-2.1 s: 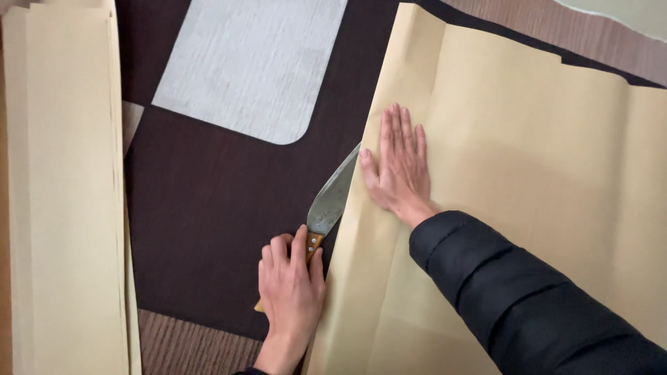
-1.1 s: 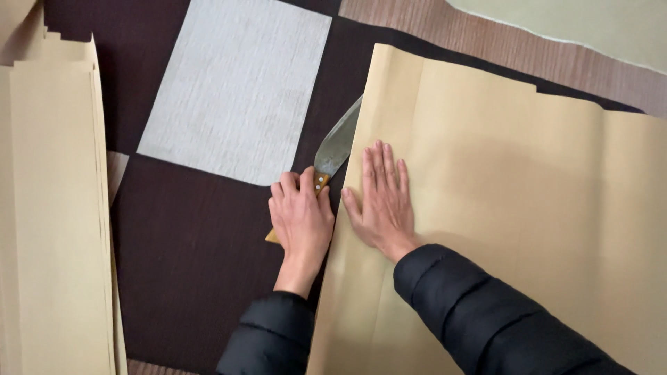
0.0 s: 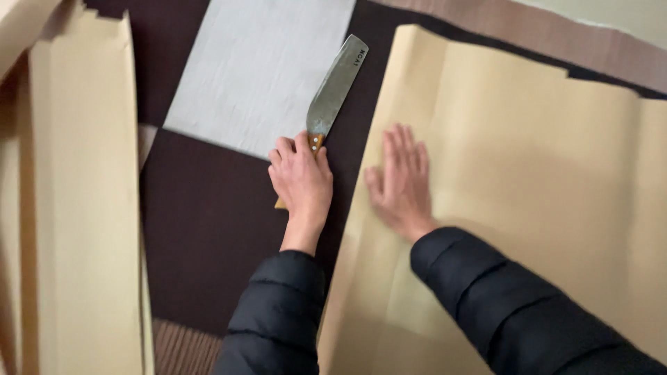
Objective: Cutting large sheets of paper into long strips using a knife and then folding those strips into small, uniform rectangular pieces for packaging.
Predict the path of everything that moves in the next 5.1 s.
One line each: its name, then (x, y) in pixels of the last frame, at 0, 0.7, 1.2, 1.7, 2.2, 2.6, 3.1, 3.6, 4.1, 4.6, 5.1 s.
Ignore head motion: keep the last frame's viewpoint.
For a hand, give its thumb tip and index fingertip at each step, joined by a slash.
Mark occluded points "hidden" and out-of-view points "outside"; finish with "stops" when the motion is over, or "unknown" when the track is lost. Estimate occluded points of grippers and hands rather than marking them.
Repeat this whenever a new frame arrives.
wooden-handled knife: (320, 125) (292, 226) (285, 214) (285, 214) (285, 214) (285, 214) (285, 214) (278, 237) (250, 313) stops
long kraft paper strip: (375, 229) (375, 242) (371, 230) (371, 278) (201, 264) (107, 256) (113, 234) stops
large kraft paper sheet: (474, 219) (474, 219) (474, 219) (474, 219) (474, 219) (474, 219) (474, 219) (420, 227) (405, 210) (400, 235) (413, 244)
left hand: (326, 154)/(306, 138) (305, 309)/(284, 282) (298, 344)/(302, 314) outside/(316, 374) outside outside/(89, 368) (205, 329)/(186, 305) (256, 297)/(261, 267) (272, 349)/(269, 325) outside/(294, 345) outside/(358, 365)
right hand: (369, 169)/(386, 133) (382, 209)/(392, 186) (387, 271)/(386, 257) (382, 279)/(380, 273) (217, 347)/(228, 288) (244, 357)/(246, 316) (368, 333)/(369, 301) (385, 356)/(387, 310) (368, 354)/(368, 308) (382, 370)/(389, 324) (373, 335)/(378, 324)

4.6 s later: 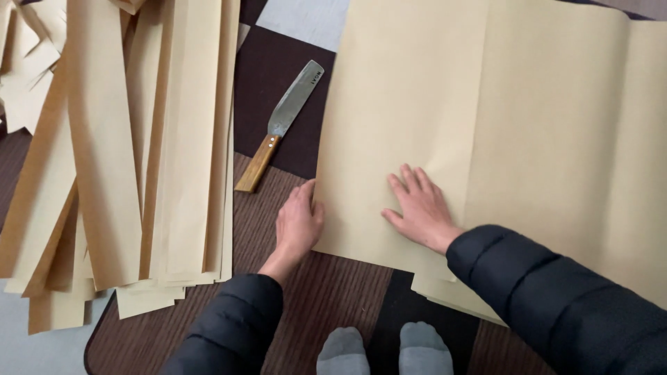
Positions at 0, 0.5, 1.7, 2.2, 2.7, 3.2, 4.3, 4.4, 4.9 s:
large kraft paper sheet: (401, 109) (413, 123) (413, 128) (414, 130) stops
left hand: (319, 208)/(313, 184) (360, 232)/(364, 197) (352, 236)/(361, 200) (346, 241)/(357, 207) stops
right hand: (386, 213)/(392, 178) (378, 185)/(385, 192) (394, 190)/(400, 194) (395, 189)/(402, 193) (395, 191)/(402, 194) stops

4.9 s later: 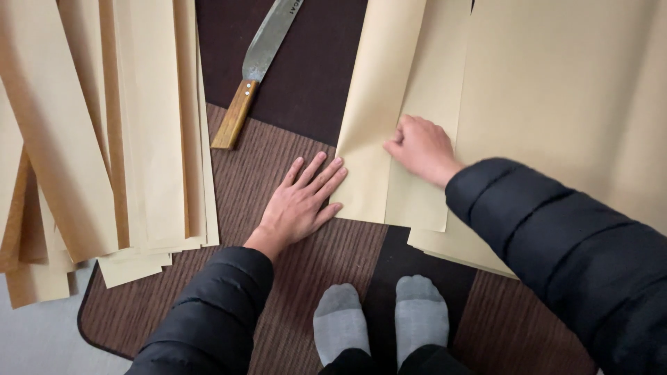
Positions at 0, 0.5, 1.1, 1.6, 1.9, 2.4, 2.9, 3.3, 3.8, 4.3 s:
large kraft paper sheet: (407, 73) (404, 70) (401, 74) (407, 74) (407, 77) (402, 81) (404, 78) (392, 74) (396, 65) (386, 70)
left hand: (340, 206)/(347, 168) (338, 209)/(345, 170) (332, 218)/(340, 181) (335, 216)/(342, 182) (340, 176)/(350, 146) (318, 258)/(340, 233) (329, 217)/(341, 196) (329, 192)/(333, 157) (329, 188)/(334, 152) (317, 202)/(319, 166)
right hand: (392, 145)/(403, 146) (348, 171)/(335, 154) (345, 185)/(329, 161) (351, 143)/(340, 119) (354, 145)/(339, 119) (351, 147)/(338, 121) (351, 150)/(337, 123) (343, 128)/(329, 105) (336, 101)/(333, 70) (335, 96)/(331, 62)

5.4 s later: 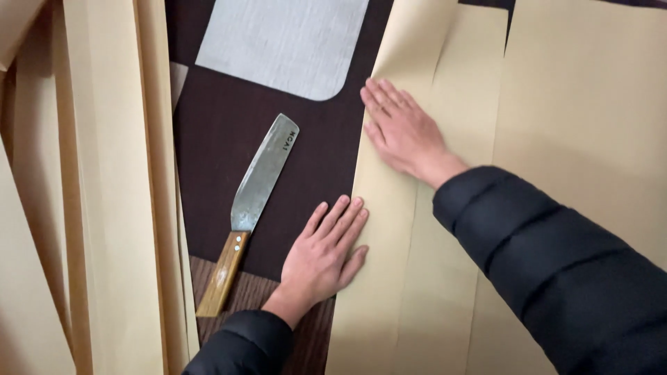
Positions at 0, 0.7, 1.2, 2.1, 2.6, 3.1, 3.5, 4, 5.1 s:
wooden-handled knife: (246, 217) (246, 217) (246, 217) (246, 217) (246, 217) (246, 217) (246, 217) (246, 217) (301, 344)
large kraft paper sheet: (419, 214) (415, 160) (402, 166) (403, 200) (427, 203) (424, 217) (405, 157) (413, 184) (413, 184)
left hand: (366, 248)/(367, 208) (366, 232)/(362, 189) (361, 235)/(357, 192) (361, 225)/(362, 183) (361, 237)/(363, 196) (341, 320)/(339, 282) (331, 240)/(337, 208) (297, 271)/(296, 248) (295, 374)/(278, 356)
right hand: (366, 126)/(362, 91) (341, 123)/(358, 78) (337, 62)/(357, 16) (332, 92)/(355, 50) (332, 197)/(344, 153) (355, 206)/(361, 159) (370, 235)/(365, 188) (368, 241)/(365, 193) (365, 227)/(353, 199)

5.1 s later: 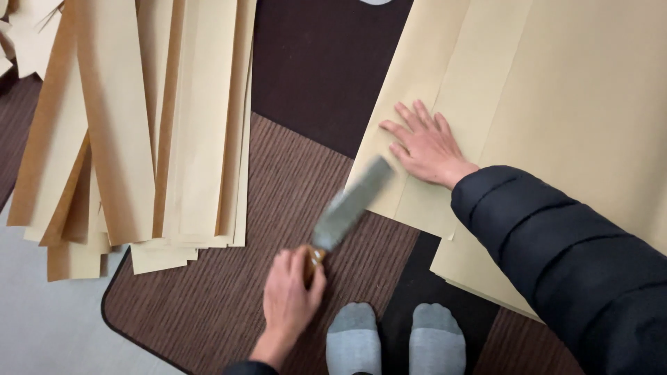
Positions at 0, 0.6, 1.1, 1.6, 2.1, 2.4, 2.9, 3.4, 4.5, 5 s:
wooden-handled knife: (327, 234) (348, 274) (337, 247) (333, 242) (328, 248) (333, 237) (332, 235) (333, 231) (333, 196) (345, 164)
left hand: (317, 268)/(304, 248) (342, 300)/(331, 277) (341, 274)/(325, 255) (336, 272)/(320, 252) (331, 276)/(314, 257) (336, 265)/(320, 246) (335, 263)/(318, 244) (337, 260)/(320, 240) (335, 224)/(321, 205) (348, 191)/(332, 174)
right hand: (394, 145)/(385, 124) (388, 143)/(387, 117) (381, 145)/(389, 108) (378, 148)/(389, 106) (377, 149)/(388, 108) (376, 150)/(386, 109) (376, 149)/(387, 108) (376, 154)/(387, 110) (376, 160)/(395, 112) (374, 162)/(394, 113)

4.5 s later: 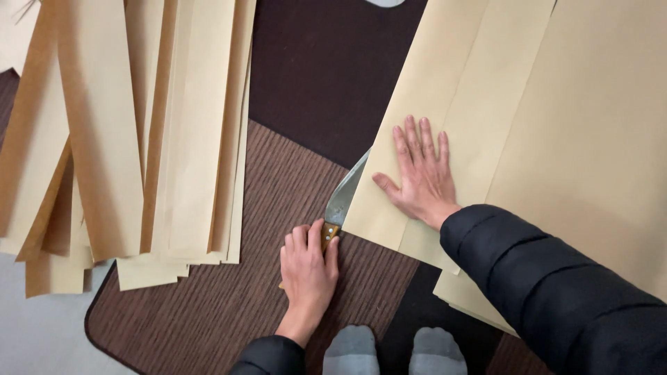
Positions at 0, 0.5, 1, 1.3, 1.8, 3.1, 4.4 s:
wooden-handled knife: (335, 214) (347, 179) (363, 143) (355, 140) (355, 140) (362, 107) (389, 28)
left hand: (334, 240)/(319, 220) (347, 205)/(332, 186) (360, 171)/(347, 145) (383, 192)/(382, 167) (371, 199)/(372, 170) (353, 152)/(340, 130) (383, 78)/(369, 57)
right hand: (378, 174)/(400, 125) (376, 176)/(398, 127) (380, 175)/(400, 129) (405, 150)/(413, 116) (411, 67)/(420, 37) (416, 69)/(437, 31) (413, 62)/(438, 20)

